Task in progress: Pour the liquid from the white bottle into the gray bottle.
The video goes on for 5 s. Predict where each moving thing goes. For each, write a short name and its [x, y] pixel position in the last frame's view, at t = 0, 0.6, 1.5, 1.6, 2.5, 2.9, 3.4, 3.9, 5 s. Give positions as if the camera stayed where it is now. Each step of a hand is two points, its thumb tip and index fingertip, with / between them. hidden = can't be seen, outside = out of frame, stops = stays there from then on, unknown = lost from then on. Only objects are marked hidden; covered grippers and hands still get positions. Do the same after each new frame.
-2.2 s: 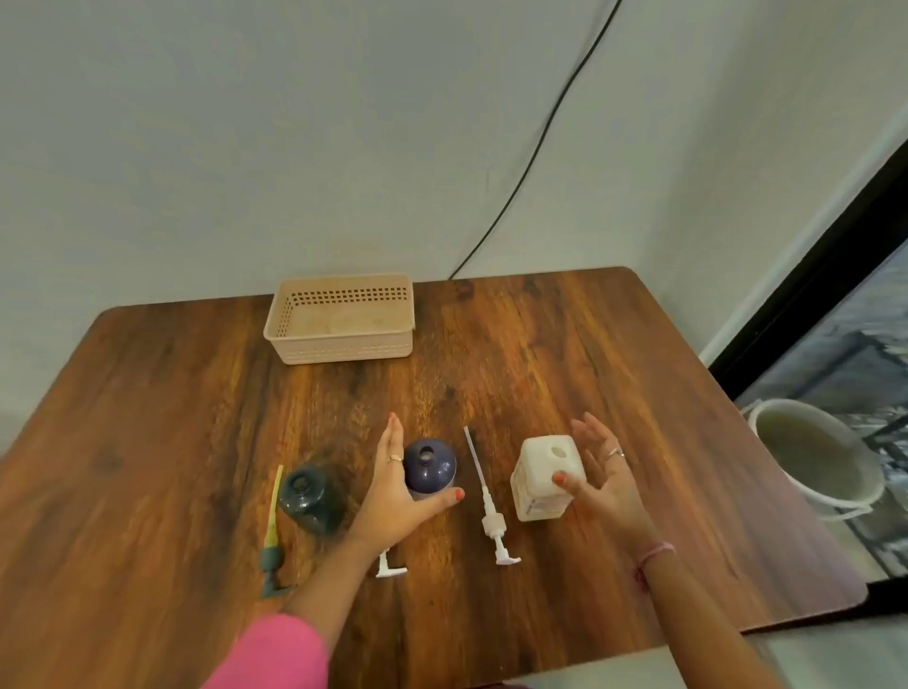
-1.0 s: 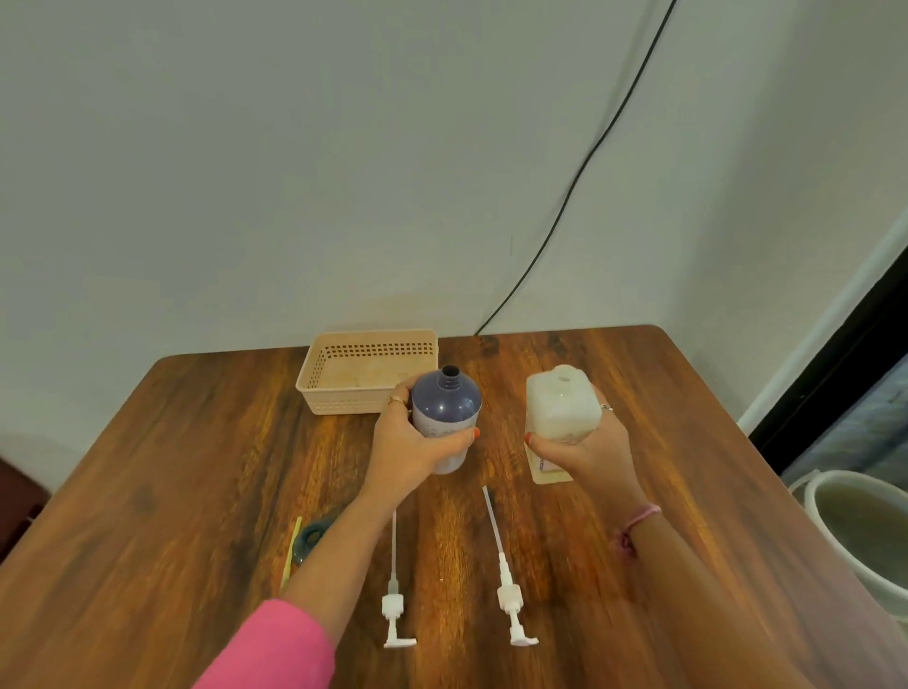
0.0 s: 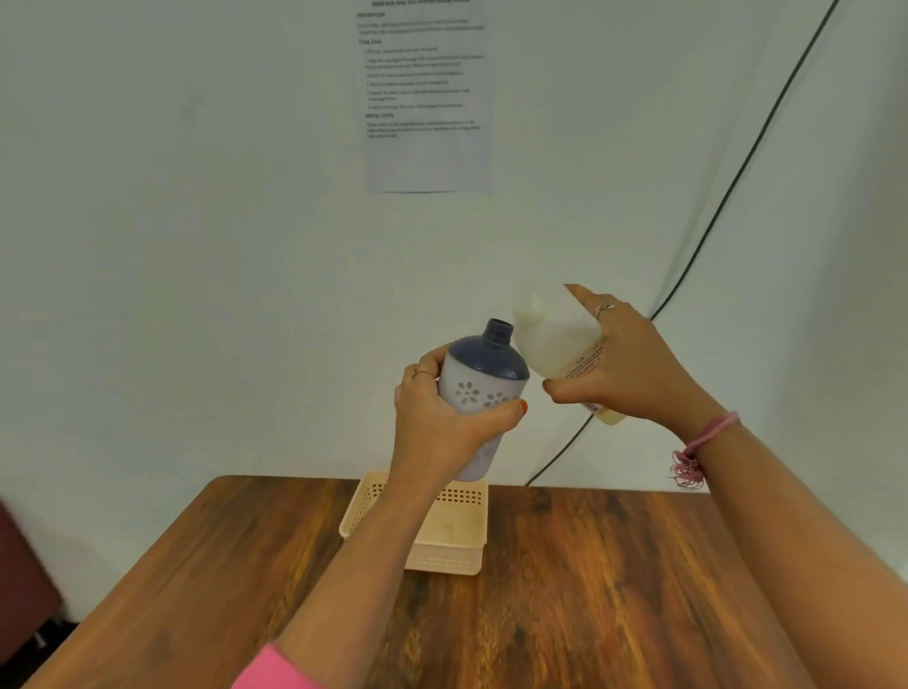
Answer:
white square bottle: [565, 349] [559, 328] [556, 323] [555, 324] [558, 322] stops
right hand: [545, 390]/[552, 293] [545, 381]/[545, 277] [550, 378]/[545, 266] [550, 377]/[545, 266] [555, 376]/[547, 264] [560, 375]/[549, 263] [562, 375]/[549, 263] [561, 374]/[548, 261] [567, 374]/[553, 257]

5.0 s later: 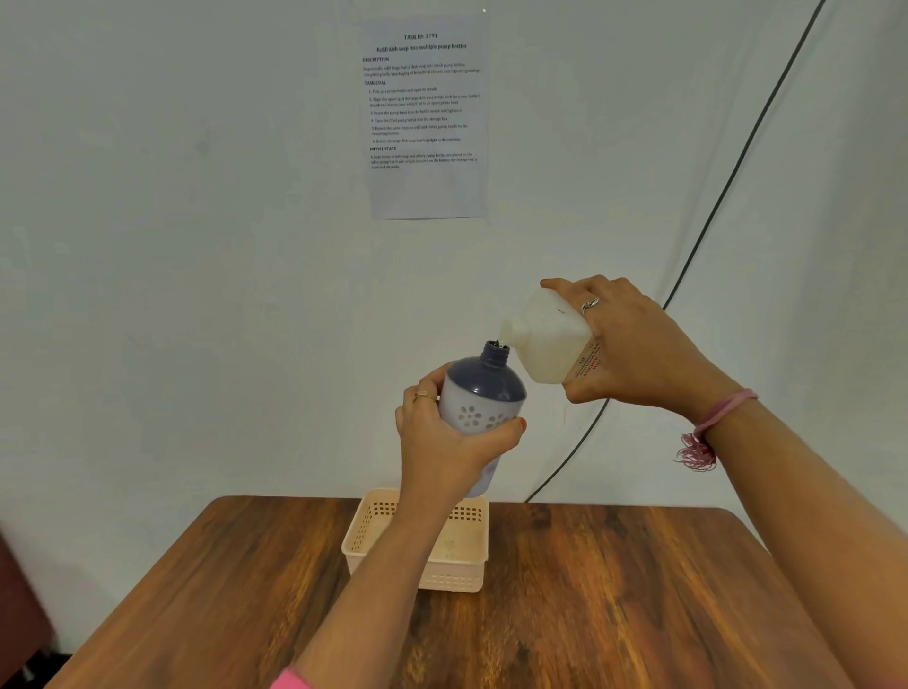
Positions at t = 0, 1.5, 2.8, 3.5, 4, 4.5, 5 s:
white square bottle: [559, 337] [556, 343] [561, 350] [564, 365] [569, 367] [583, 396] [619, 523]
gray bottle with dark top: [480, 416] [480, 423] [482, 433] [485, 448] [489, 451] [497, 462] [508, 569]
left hand: [522, 426]/[464, 367] [524, 433]/[465, 377] [530, 439]/[465, 383] [531, 453]/[467, 395] [538, 457]/[473, 398] [543, 473]/[485, 415] [547, 588]/[494, 515]
right hand: [564, 389]/[548, 280] [562, 396]/[543, 285] [568, 402]/[549, 291] [570, 417]/[551, 307] [578, 417]/[556, 307] [572, 447]/[568, 346] [588, 556]/[601, 467]

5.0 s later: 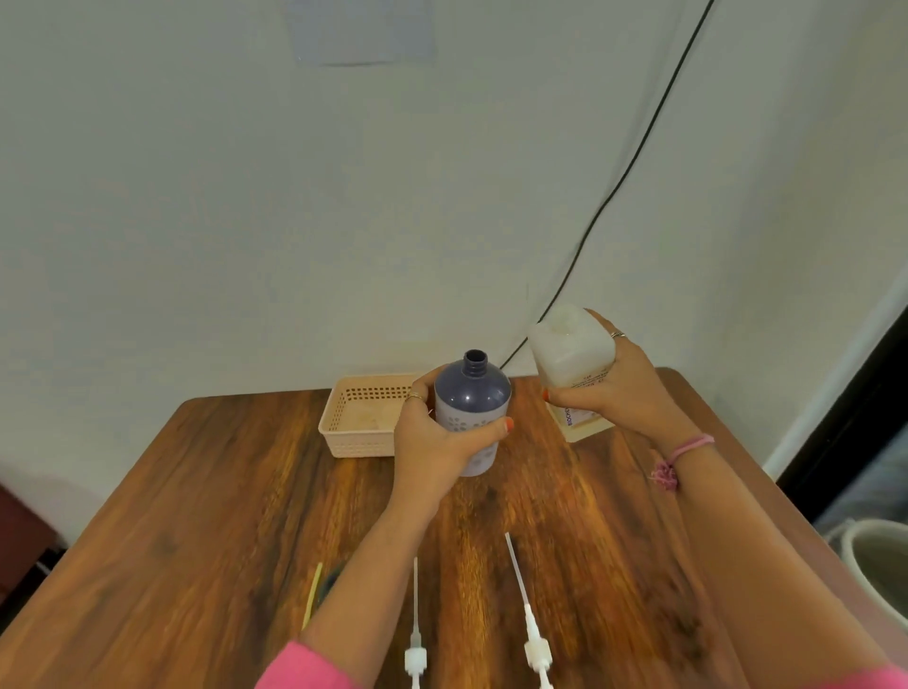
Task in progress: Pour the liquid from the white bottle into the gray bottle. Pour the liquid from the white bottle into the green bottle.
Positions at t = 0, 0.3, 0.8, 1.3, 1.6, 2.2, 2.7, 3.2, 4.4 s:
white square bottle: [575, 367] [581, 432] [582, 495] [583, 509] [577, 496] [555, 471] [544, 362] [524, 242] [515, 213]
gray bottle with dark top: [471, 412] [477, 484] [475, 581] [467, 591] [462, 557] stops
green translucent bottle: [333, 581] [333, 581] [333, 581] [333, 581] [341, 572] [352, 558] [431, 392] [444, 293] [433, 271]
left hand: [508, 428]/[457, 371] [510, 500]/[459, 442] [506, 595]/[460, 542] [504, 606]/[439, 540] [416, 575]/[353, 493] [389, 573]/[344, 530] [475, 406]/[425, 345] [491, 306]/[434, 246] [484, 293]/[425, 229]
right hand: [545, 398]/[559, 319] [555, 465]/[571, 391] [553, 521]/[576, 453] [557, 535]/[578, 472] [550, 522]/[570, 458] [527, 497]/[546, 429] [519, 392]/[521, 315] [517, 299]/[504, 186] [518, 270]/[488, 154]

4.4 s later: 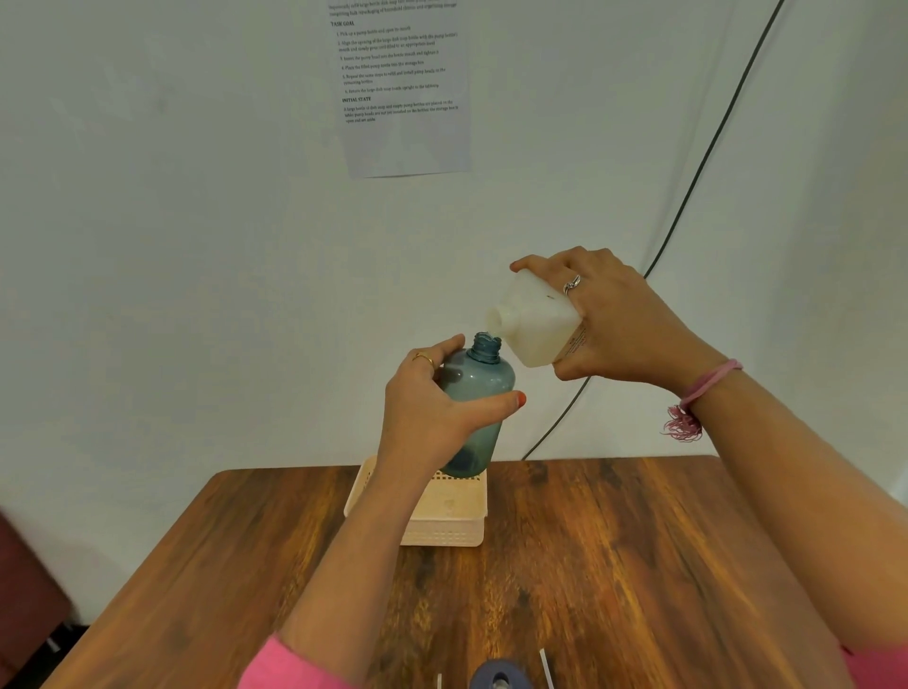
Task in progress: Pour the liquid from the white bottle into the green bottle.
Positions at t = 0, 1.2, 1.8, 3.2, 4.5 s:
right hand: [552, 371]/[521, 265] [556, 367]/[522, 261] [560, 364]/[522, 258] [560, 359]/[522, 253] [562, 357]/[522, 255]

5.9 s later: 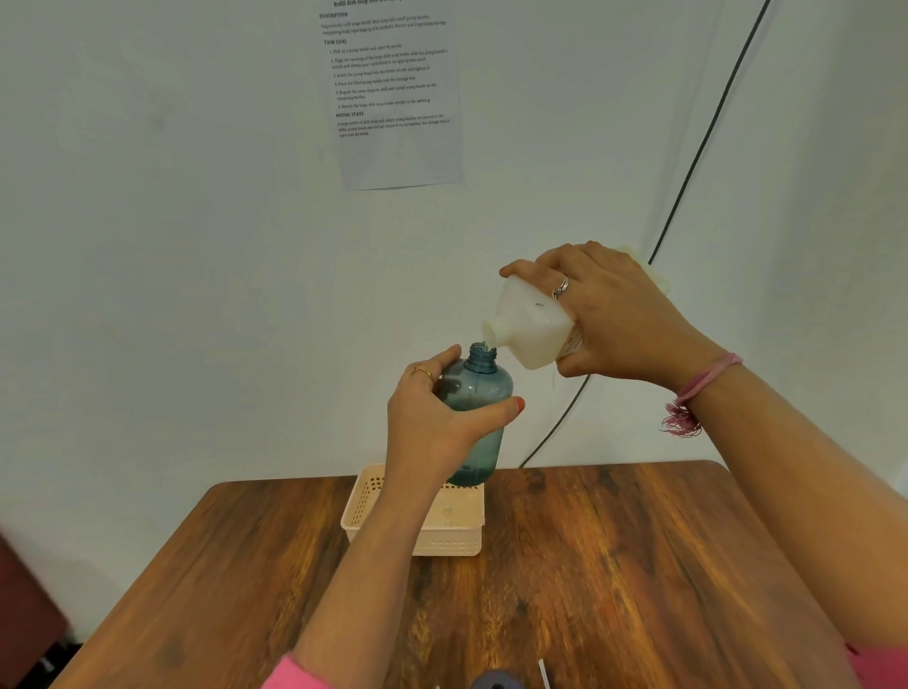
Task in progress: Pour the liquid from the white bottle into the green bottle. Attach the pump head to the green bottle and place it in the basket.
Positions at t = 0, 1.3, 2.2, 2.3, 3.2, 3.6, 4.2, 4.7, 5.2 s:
white square bottle: [543, 320] [542, 322] [521, 349] [512, 363] [495, 525] [516, 580] [602, 651] outside outside
green translucent bottle: [474, 413] [477, 416] [457, 429] [448, 437] [378, 643] outside outside stops
left hand: [519, 400]/[456, 341] [521, 405]/[458, 346] [497, 420]/[434, 363] [490, 426]/[428, 368] [403, 676]/[366, 584] outside/[368, 644] outside/[333, 647] outside outside
right hand: [555, 364]/[515, 268] [558, 363]/[513, 270] [530, 396]/[498, 293] [520, 408]/[494, 304] [465, 562]/[492, 475] [495, 614]/[522, 527] [572, 674]/[622, 614] outside/[657, 675] [551, 671]/[570, 628]

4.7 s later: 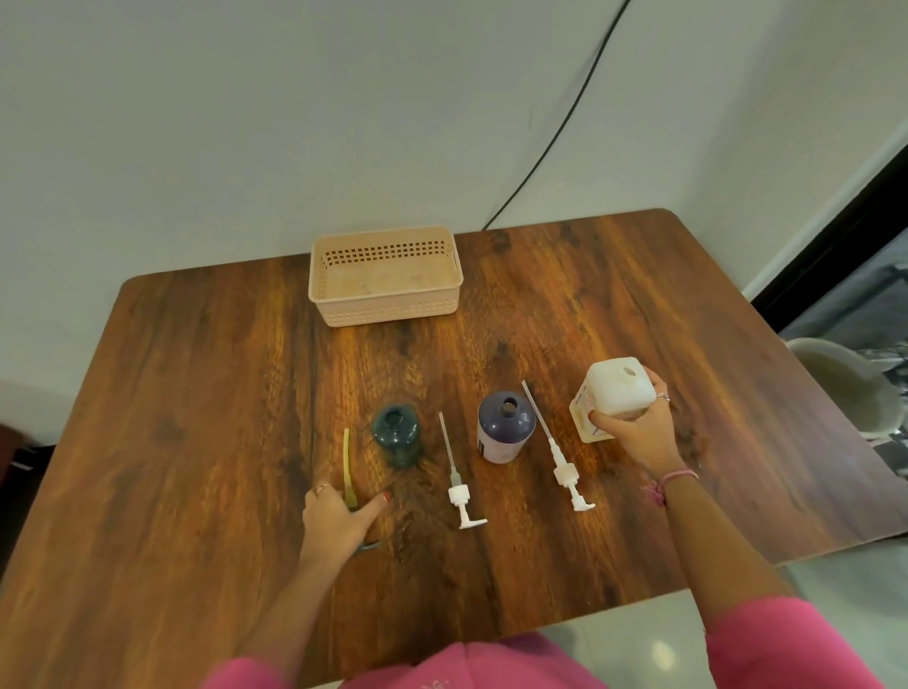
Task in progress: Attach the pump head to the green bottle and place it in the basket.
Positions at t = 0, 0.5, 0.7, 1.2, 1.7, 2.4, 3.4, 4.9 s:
green translucent bottle: [397, 435] [397, 435] [397, 435] [397, 435] [395, 434] [409, 325] [477, 137] [471, 120]
green pump head with yellow tube: [350, 500] [330, 490] [300, 448] [297, 391] [387, 336] [517, 120] outside outside
left hand: [385, 496]/[332, 484] [357, 478]/[343, 479] [355, 430]/[359, 434] [345, 393]/[351, 387] [420, 464]/[393, 418] [443, 355]/[396, 308] [517, 157]/[438, 94] [516, 140]/[429, 71]
right hand: [591, 418]/[630, 373] [571, 378]/[588, 344] [426, 440]/[402, 409] [392, 392]/[389, 356] [443, 351]/[449, 314] [507, 158]/[503, 115] outside outside

